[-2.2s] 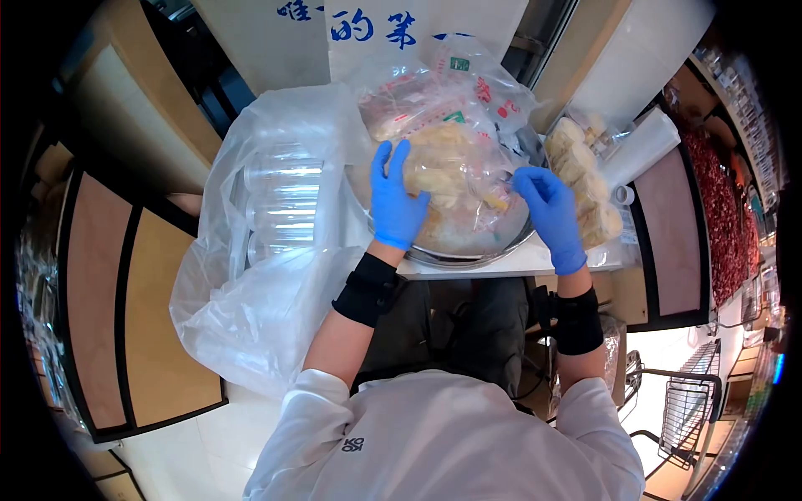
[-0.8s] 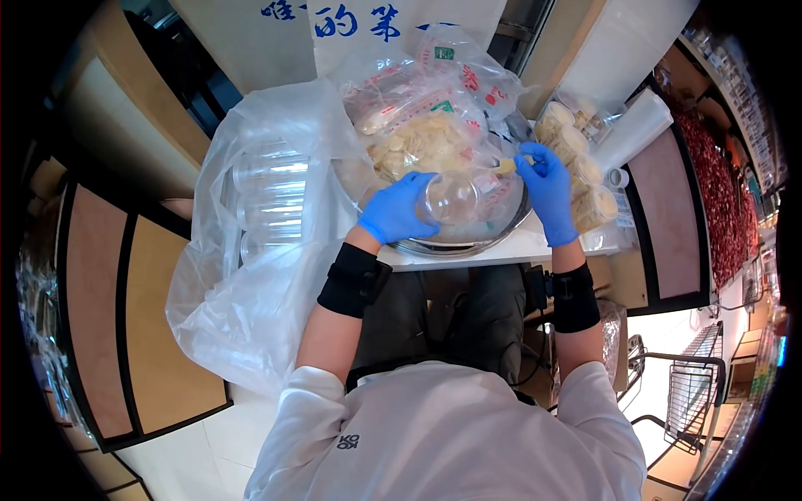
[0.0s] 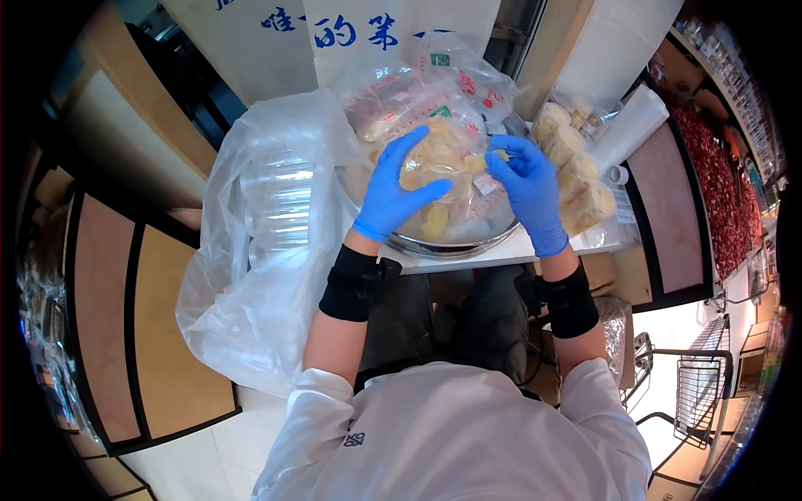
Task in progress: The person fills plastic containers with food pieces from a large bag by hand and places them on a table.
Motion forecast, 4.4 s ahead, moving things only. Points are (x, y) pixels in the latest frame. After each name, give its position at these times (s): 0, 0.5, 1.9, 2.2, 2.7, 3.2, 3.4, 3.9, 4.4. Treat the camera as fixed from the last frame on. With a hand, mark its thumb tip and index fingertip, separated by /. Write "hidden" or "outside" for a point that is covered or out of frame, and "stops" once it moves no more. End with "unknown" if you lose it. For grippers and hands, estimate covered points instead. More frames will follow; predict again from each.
clear plastic jar: (440, 207) (440, 207) (440, 207) (440, 207) (440, 207) (440, 207) (440, 207) (439, 203) (429, 193)
pale yellow food slice: (477, 162) (458, 152) (463, 144) (463, 148) (457, 150) (458, 147) (457, 152) hidden hidden
left hand: (441, 181)/(426, 131) (446, 155)/(445, 145) (445, 140)/(444, 132) (439, 134)/(432, 132) (438, 137)/(431, 143) (438, 148)/(416, 124) (450, 196)/(419, 144) (458, 210)/(446, 162) (438, 188)/(432, 164)
right hand: (490, 156)/(492, 140) (473, 142)/(467, 141) (490, 141)/(472, 140) (480, 157)/(469, 140) (477, 159)/(465, 145) (475, 144)/(473, 140) (475, 150)/(474, 141) (443, 199)/(446, 196) (447, 203)/(438, 186)

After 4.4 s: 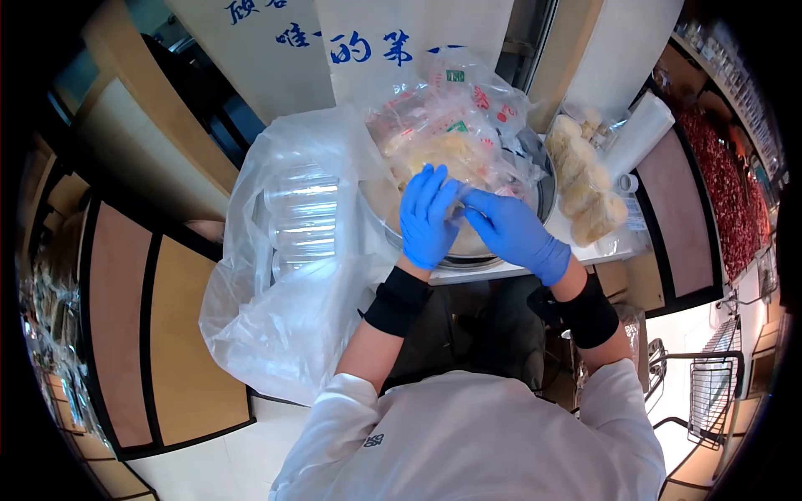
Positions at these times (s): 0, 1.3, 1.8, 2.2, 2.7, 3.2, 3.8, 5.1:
clear plastic jar: (454, 207) (428, 175) (433, 186) (442, 196) (447, 201) (452, 206) (448, 210) (435, 201)
pale yellow food slice: hidden hidden hidden hidden (503, 184) (446, 205) hidden hidden
left hand: (460, 201)/(456, 179) (457, 176)/(412, 148) (453, 188)/(413, 161) (459, 201)/(423, 165) (460, 208)/(429, 173) (457, 208)/(447, 180) (461, 213)/(451, 184) (455, 203)/(413, 175)
right hand: (469, 216)/(460, 200) (497, 192)/(492, 175) (483, 199)/(482, 192) (486, 195)/(487, 184) (507, 188)/(503, 180) (465, 224)/(450, 216) (455, 228)/(455, 233) (474, 194)/(470, 182)

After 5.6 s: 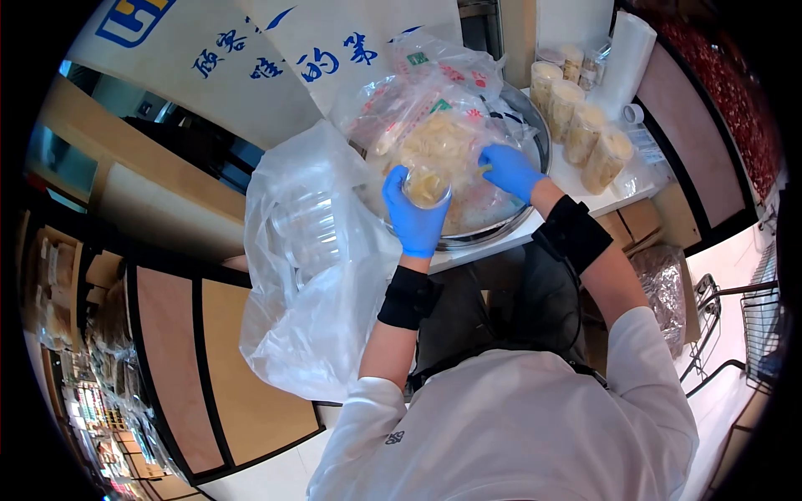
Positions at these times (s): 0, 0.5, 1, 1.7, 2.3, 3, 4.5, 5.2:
clear plastic jar: (426, 189) (434, 188) (425, 193) (426, 192) (422, 187) (436, 198) (439, 184) (441, 184)
pale yellow food slice: (482, 169) (457, 172) (425, 184) (436, 195) hidden hidden hidden hidden
pale yellow food slice: hidden hidden hidden hidden hidden hidden (491, 172) (476, 161)
left hand: (447, 186)/(401, 168) (450, 188)/(410, 167) (450, 192)/(413, 168) (450, 192)/(414, 167) (445, 186)/(396, 170) (449, 190)/(421, 169) (457, 191)/(419, 158) (458, 189)/(421, 158)
right hand: (487, 170)/(482, 157) (471, 172)/(465, 159) (431, 185)/(430, 177) (438, 199)/(435, 184) (451, 179)/(446, 167) (440, 192)/(430, 186) (493, 168)/(485, 158) (483, 166)/(475, 152)

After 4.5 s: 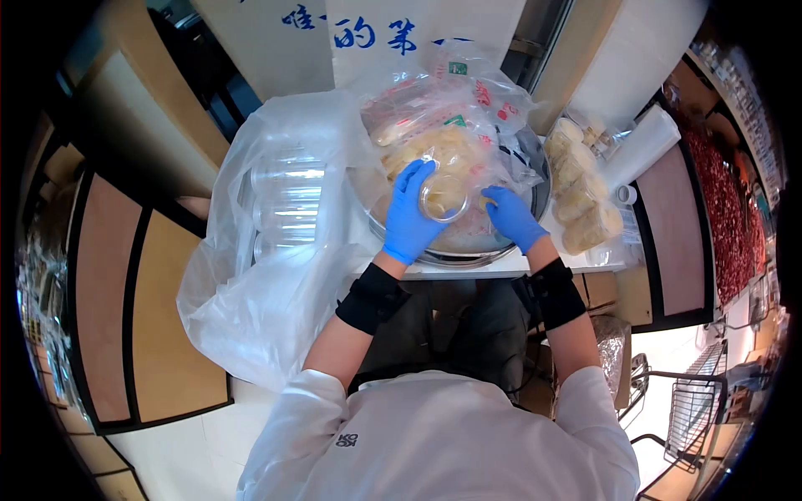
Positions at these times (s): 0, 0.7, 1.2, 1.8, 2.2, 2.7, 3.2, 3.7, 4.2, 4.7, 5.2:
pale yellow food slice: (485, 202) (490, 188) (449, 198) hidden hidden hidden hidden hidden hidden hidden hidden
pale yellow food slice: hidden hidden hidden hidden hidden hidden hidden hidden hidden (488, 185) (477, 202)
left hand: (457, 210)/(436, 165) (458, 208)/(436, 165) (454, 207)/(440, 166) (453, 210)/(437, 167) (453, 207)/(426, 165) (451, 197)/(415, 159) (452, 201)/(418, 162) stops
right hand: (488, 199)/(484, 186) (495, 196)/(492, 180) (457, 190)/(459, 185) (446, 207)/(439, 196) (466, 193)/(461, 181) (477, 187)/(475, 179) (454, 186)/(446, 175) (463, 184)/(462, 178) (463, 192)/(470, 172) (482, 195)/(489, 183) (480, 209)/(489, 193)

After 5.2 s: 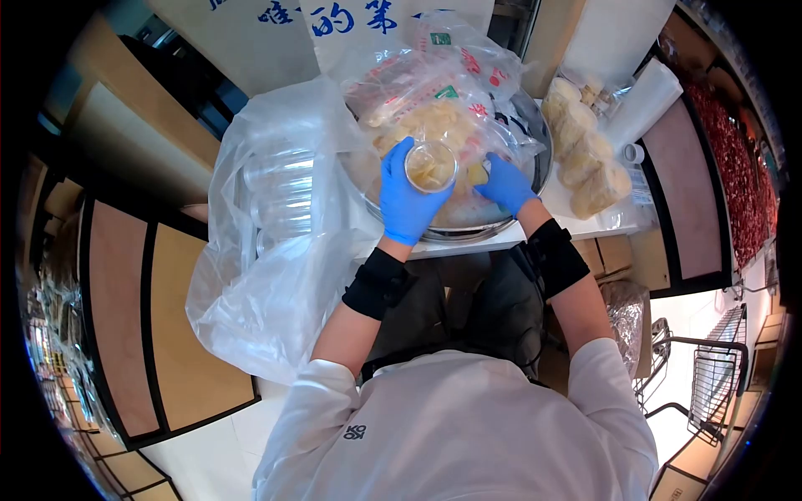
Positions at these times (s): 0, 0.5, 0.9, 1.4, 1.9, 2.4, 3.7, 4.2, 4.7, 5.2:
clear plastic jar: (430, 167) (433, 167) (436, 172) (439, 177) (443, 179) (451, 182) (436, 166) (452, 179) (455, 178) (452, 184)
pale yellow food slice: (477, 173) (487, 164) (466, 158) hidden hidden hidden hidden hidden hidden hidden
pale yellow food slice: hidden hidden hidden hidden hidden hidden (483, 168) (476, 168) (493, 162) (458, 181)
left hand: (452, 176)/(410, 139) (450, 175)/(411, 137) (453, 178)/(415, 140) (454, 190)/(427, 143) (458, 196)/(437, 147) (459, 198)/(442, 151) (453, 180)/(420, 137) (450, 193)/(446, 145) (460, 195)/(450, 144) (462, 204)/(456, 152)
right hand: (481, 179)/(489, 162) (501, 163)/(501, 152) (483, 164)/(478, 144) (457, 177)/(448, 170) (471, 193)/(454, 183) (493, 204)/(468, 198) (496, 166)/(489, 157) (481, 173)/(478, 159) (509, 168)/(510, 155) (474, 184)/(461, 174)

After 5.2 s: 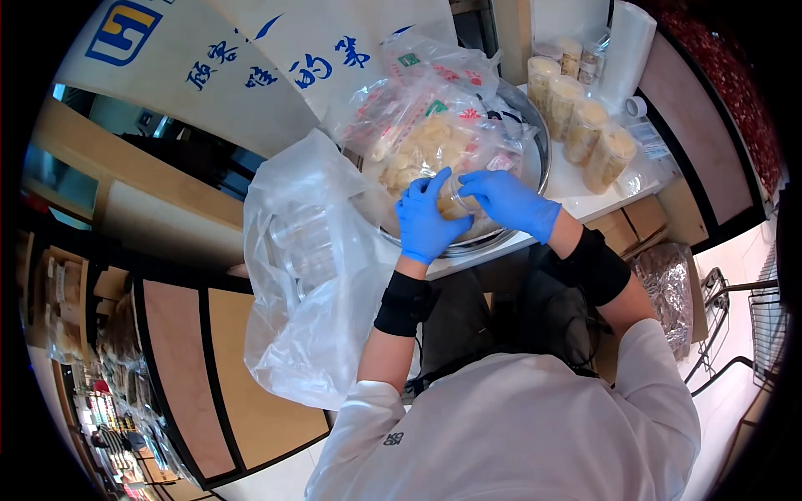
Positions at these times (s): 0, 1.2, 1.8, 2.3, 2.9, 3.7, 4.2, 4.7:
pale yellow food slice: hidden hidden (471, 189) (489, 167) (445, 202) (451, 203) (450, 221) (441, 228)
left hand: (469, 215)/(448, 169) (460, 204)/(431, 163) (462, 207)/(432, 167) (464, 201)/(430, 163) (430, 218)/(431, 181) (419, 209)/(435, 186) (419, 210)/(433, 189) (422, 210)/(436, 193)
right hand: (474, 194)/(458, 189) (477, 189)/(470, 179) (476, 197)/(472, 180) (503, 168)/(508, 157) (461, 195)/(458, 188) (477, 201)/(466, 196) (494, 218)/(471, 218) (489, 227)/(456, 219)

